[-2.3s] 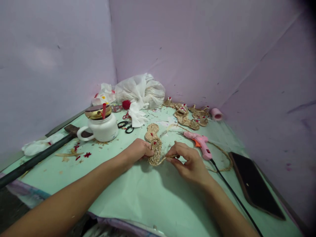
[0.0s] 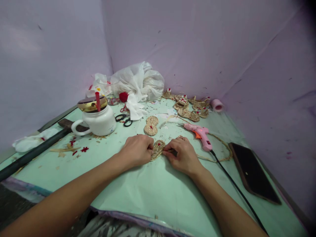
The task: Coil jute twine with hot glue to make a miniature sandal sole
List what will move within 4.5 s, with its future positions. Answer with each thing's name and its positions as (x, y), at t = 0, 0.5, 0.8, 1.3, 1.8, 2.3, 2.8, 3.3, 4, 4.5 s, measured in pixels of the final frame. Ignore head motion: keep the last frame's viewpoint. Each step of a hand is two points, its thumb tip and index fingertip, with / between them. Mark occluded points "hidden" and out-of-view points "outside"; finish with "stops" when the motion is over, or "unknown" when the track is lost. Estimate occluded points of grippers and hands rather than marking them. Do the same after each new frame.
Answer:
coiled jute sandal sole: (157, 149) (159, 147) (159, 147) (159, 147) (159, 146) (157, 150) (158, 150) (159, 149) (155, 128) (140, 117)
jute twine strand: (166, 151) (167, 152) (168, 152) (168, 150) (167, 149) (202, 158) (198, 158) (200, 159) (188, 145) (179, 130)
left hand: (151, 151)/(150, 153) (160, 152)/(153, 146) (159, 153)/(153, 149) (154, 151)/(151, 151) (156, 151)/(153, 152) (157, 153)/(156, 151) (156, 155)/(155, 155) (157, 154)/(156, 152) (149, 133)/(150, 126) (140, 122)/(140, 115)
right hand: (164, 152)/(165, 153) (165, 151)/(166, 155) (164, 151)/(166, 154) (169, 149)/(169, 151) (167, 148)/(169, 150) (163, 155)/(162, 155) (163, 154)/(159, 158) (166, 153)/(160, 154) (199, 135)/(203, 135) (178, 130)/(169, 136)

